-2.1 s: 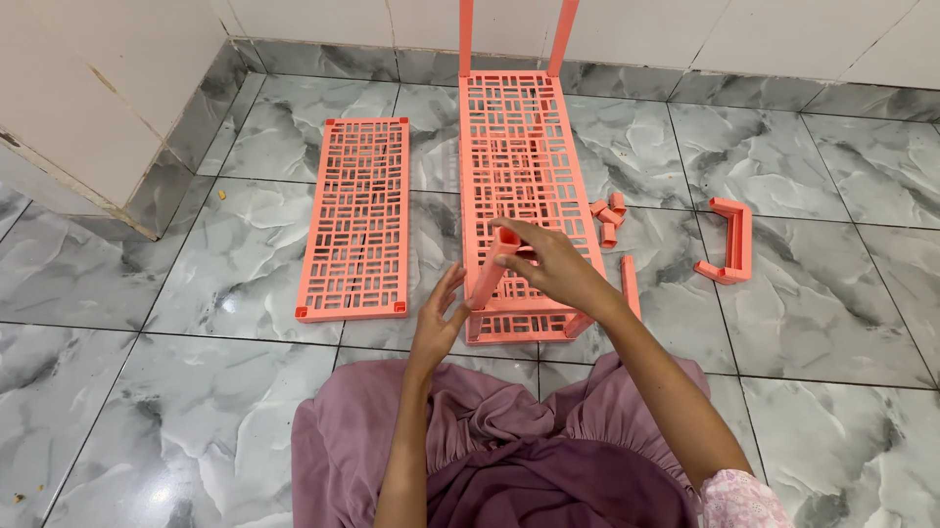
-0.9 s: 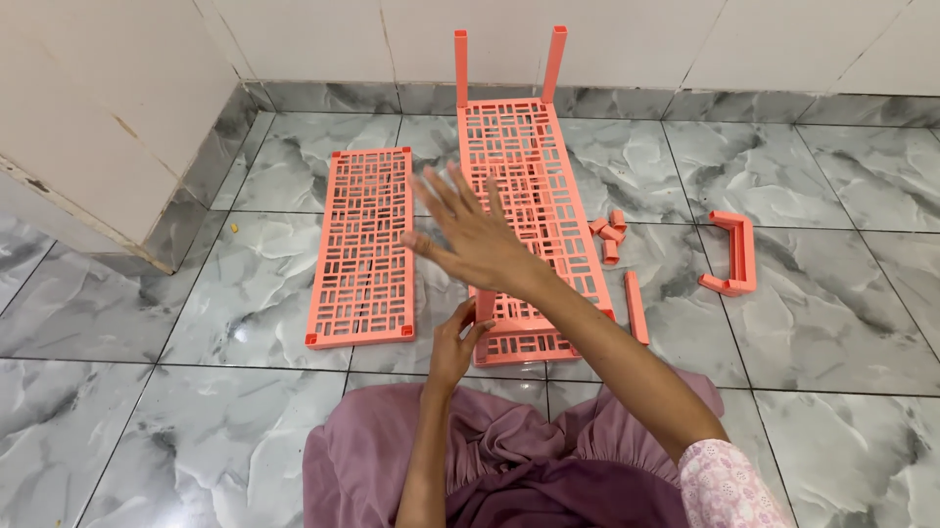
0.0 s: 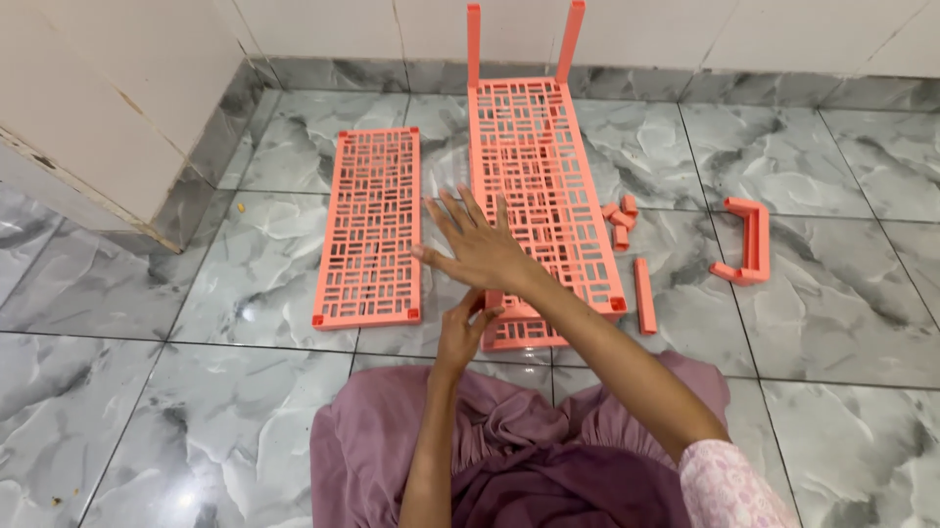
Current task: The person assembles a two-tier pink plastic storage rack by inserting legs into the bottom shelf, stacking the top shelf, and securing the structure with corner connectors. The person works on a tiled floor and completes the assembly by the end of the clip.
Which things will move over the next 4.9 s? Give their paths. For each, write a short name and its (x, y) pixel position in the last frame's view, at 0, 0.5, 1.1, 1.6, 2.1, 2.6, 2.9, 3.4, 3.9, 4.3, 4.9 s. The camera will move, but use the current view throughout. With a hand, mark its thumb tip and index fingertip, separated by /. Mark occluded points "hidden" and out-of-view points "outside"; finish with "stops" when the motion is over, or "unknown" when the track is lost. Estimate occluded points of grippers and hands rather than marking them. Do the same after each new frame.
pink square plastic leg: (493, 298) (496, 297) (498, 300) (463, 269) (471, 267) stops
pink square plastic leg: (645, 295) (645, 295) (645, 295) (641, 292) (673, 285) (615, 261) (608, 268) (608, 269) (611, 275) (601, 282) (612, 287)
left hand: (497, 311)/(491, 288) (498, 310)/(490, 285) (494, 311)/(487, 292) (456, 300)/(447, 281) (401, 302)/(401, 287) (560, 290)/(558, 264) (584, 306)/(581, 276) (586, 307)/(579, 283) stops
right hand: (416, 261)/(432, 202) (414, 255)/(431, 194) (425, 253)/(443, 193) (626, 309)/(666, 287) (689, 278)/(700, 286) (642, 226)/(619, 221) (624, 234)/(608, 231) (613, 244)/(602, 238) (618, 251)/(607, 245) (600, 236)/(585, 227) (568, 217)/(575, 168)

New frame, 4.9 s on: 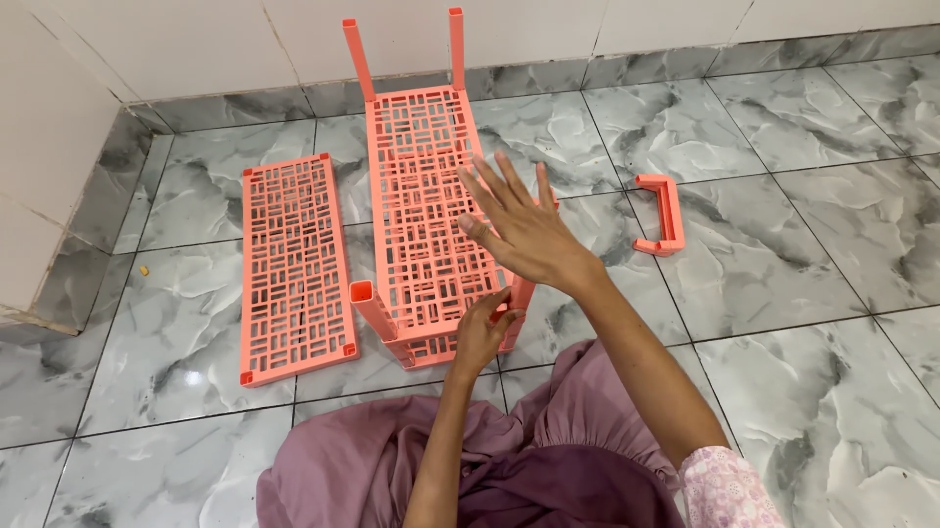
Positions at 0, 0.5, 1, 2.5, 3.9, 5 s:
pink lattice shelf panel: (294, 265) (294, 265) (294, 265) (294, 265) (240, 147) (413, 122)
left hand: (522, 310)/(508, 288) (523, 311)/(510, 289) (522, 311)/(509, 290) (324, 356)/(342, 372) (300, 305)/(281, 284) (342, 294)/(331, 247)
right hand: (472, 228)/(472, 175) (470, 229)/(472, 173) (472, 223)/(478, 163) (443, 257)/(438, 252) (324, 265)/(363, 214) (505, 185)/(502, 156)

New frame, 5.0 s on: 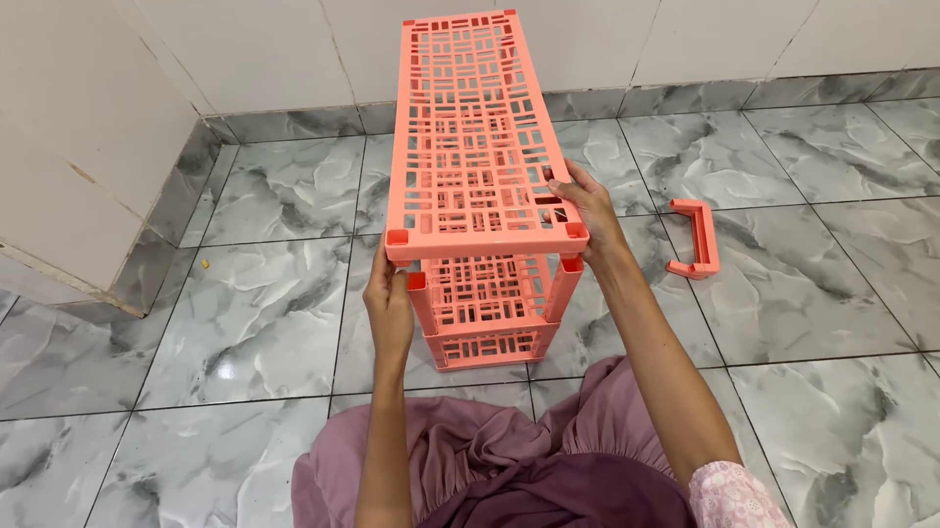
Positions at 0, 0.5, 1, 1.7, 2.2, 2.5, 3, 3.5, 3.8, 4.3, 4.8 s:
left hand: (399, 273)/(392, 230) (401, 282)/(397, 239) (399, 290)/(396, 249) (411, 293)/(399, 251) (416, 278)/(397, 246) (415, 273)/(402, 246) (417, 273)/(403, 245) (420, 274)/(402, 246) (422, 273)/(405, 243) (430, 279)/(408, 245) (428, 282)/(405, 248)
right hand: (553, 183)/(550, 158) (559, 185)/(555, 161) (560, 189)/(557, 166) (562, 194)/(559, 169) (560, 196)/(557, 169) (571, 188)/(562, 168) (593, 259)/(572, 247) (588, 264)/(578, 252) (588, 264)/(575, 247) (593, 266)/(580, 248) (610, 243)/(619, 212)

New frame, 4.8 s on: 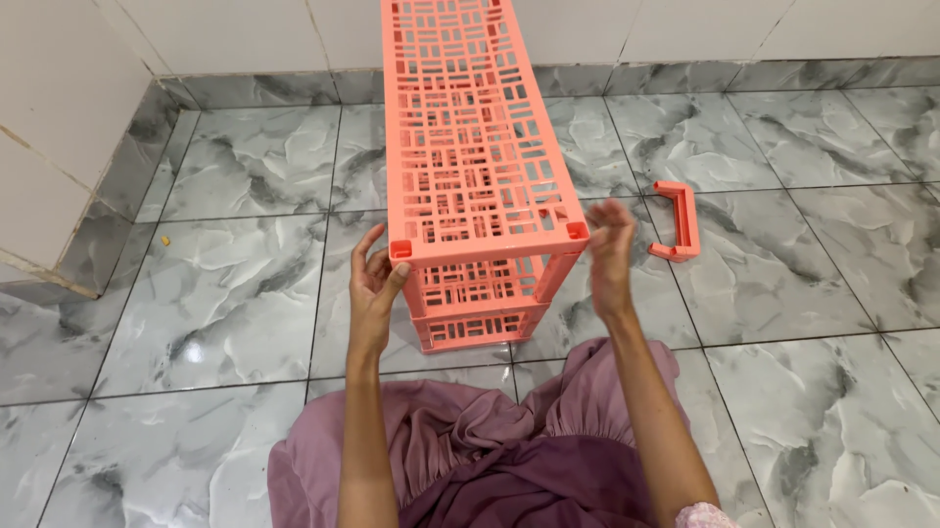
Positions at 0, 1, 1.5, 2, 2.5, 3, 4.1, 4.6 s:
pink square plastic leg: (554, 279) (554, 279) (554, 279) (554, 279) (554, 279) (553, 279) (608, 260) (608, 260)
pink lattice shelf panel: (463, 110) (457, 115) (457, 115) (457, 115) (462, 113) (446, 116) (492, 115) (492, 115)
pink plastic tiered rack: (470, 285) (470, 285) (470, 285) (470, 285) (471, 283) (458, 293) (445, 192) (445, 192)
left hand: (410, 265)/(385, 228) (408, 269)/(410, 248) (410, 271)/(413, 256) (408, 271)/(409, 252) (413, 271)/(413, 255) (438, 277)/(436, 270) (515, 281)/(505, 263) (516, 282)/(508, 269)
right hand: (598, 226)/(607, 195) (494, 186)/(521, 119) (492, 196)/(517, 130) (490, 200)/(511, 136) (500, 207)/(518, 144) (509, 208)/(506, 150) (470, 200)/(509, 233) (485, 179)/(522, 218)

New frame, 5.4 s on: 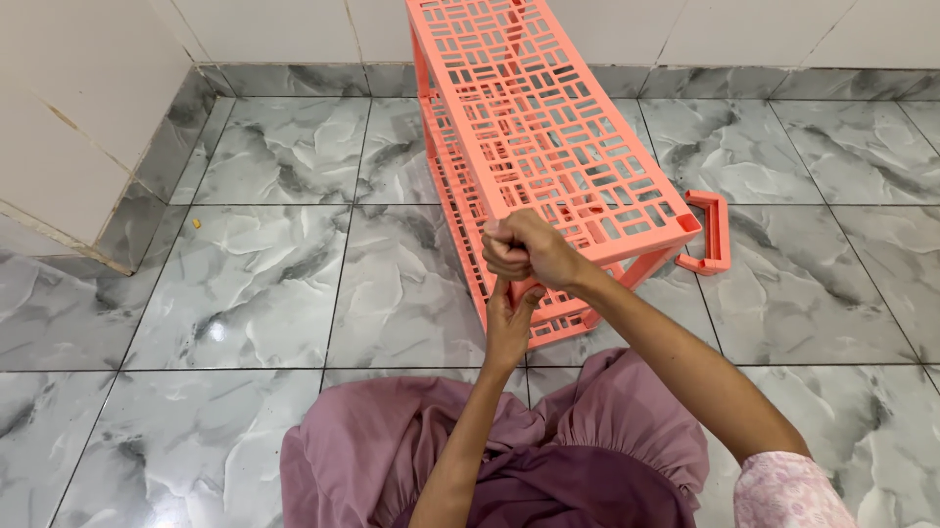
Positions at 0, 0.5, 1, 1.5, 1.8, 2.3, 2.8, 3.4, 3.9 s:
pink square plastic leg: hidden hidden hidden (593, 289) (594, 253) (603, 182) (614, 90) stops
pink square plastic leg: (643, 268) (643, 268) (644, 263) (605, 184) (581, 134) (530, 47) (525, 36) hidden hidden
pink lattice shelf panel: (532, 114) (532, 114) (510, 125) (427, 140) (398, 143) (415, 104) (495, 116) (505, 123) (505, 123)
pink plastic tiered rack: (495, 194) (495, 194) (479, 206) (440, 256) (420, 252) (421, 219) (461, 220) (442, 242) (442, 242)
left hand: (538, 285)/(527, 261) (534, 282)/(522, 261) (558, 302)/(547, 282) (255, 245)/(190, 248) (177, 260)/(109, 231) (292, 252)/(277, 241) (481, 286)/(463, 261) (512, 283)/(500, 265) (512, 283)/(495, 260)
right hand: (494, 221)/(533, 251) (457, 209)/(485, 218) (516, 246)/(475, 197) (535, 241)/(490, 230) (535, 228)/(508, 201) (546, 151)/(547, 112) (457, 161)/(482, 206) (455, 207)/(501, 238) (454, 187)/(505, 218)

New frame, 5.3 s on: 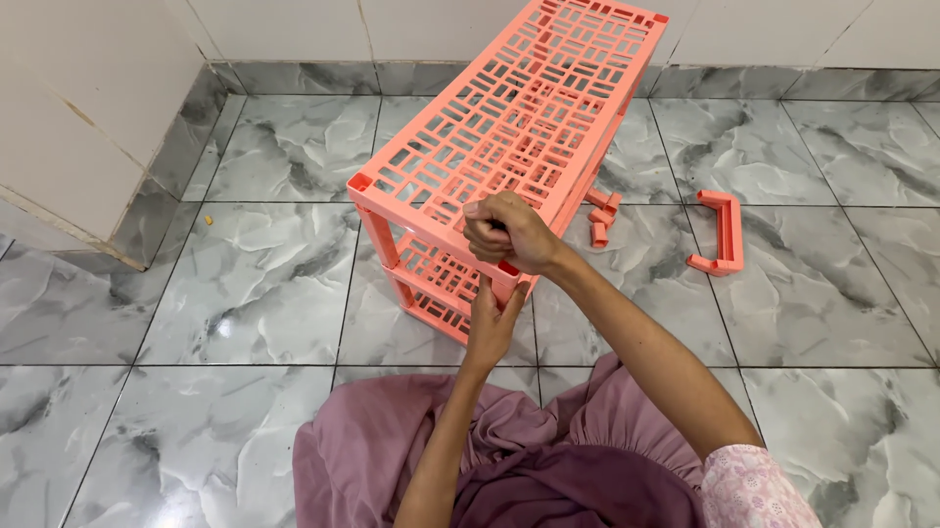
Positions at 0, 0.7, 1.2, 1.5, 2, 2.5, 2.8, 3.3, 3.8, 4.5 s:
pink lattice shelf panel: (523, 123) (523, 123) (523, 123) (523, 123) (523, 117) (483, 110) (489, 119) (508, 116) stops
pink plastic tiered rack: (460, 242) (460, 242) (460, 242) (460, 242) (502, 199) (480, 209) (479, 211) (485, 202) stops
left hand: (524, 284)/(505, 256) (524, 284)/(509, 263) (526, 284)/(509, 260) (497, 286)/(492, 260) (357, 212)/(382, 206) (440, 270)/(437, 260) (504, 286)/(490, 267) (518, 288)/(508, 263) (525, 289)/(515, 266) (521, 289)/(515, 277)
right hand: (470, 204)/(515, 234) (466, 208)/(510, 238) (480, 192)/(525, 224) (467, 203)/(508, 234) (419, 262)/(422, 216) (518, 259)/(522, 211) (525, 277)/(522, 223) (504, 297)/(488, 250) (545, 152)/(566, 217) (496, 175)/(541, 219)

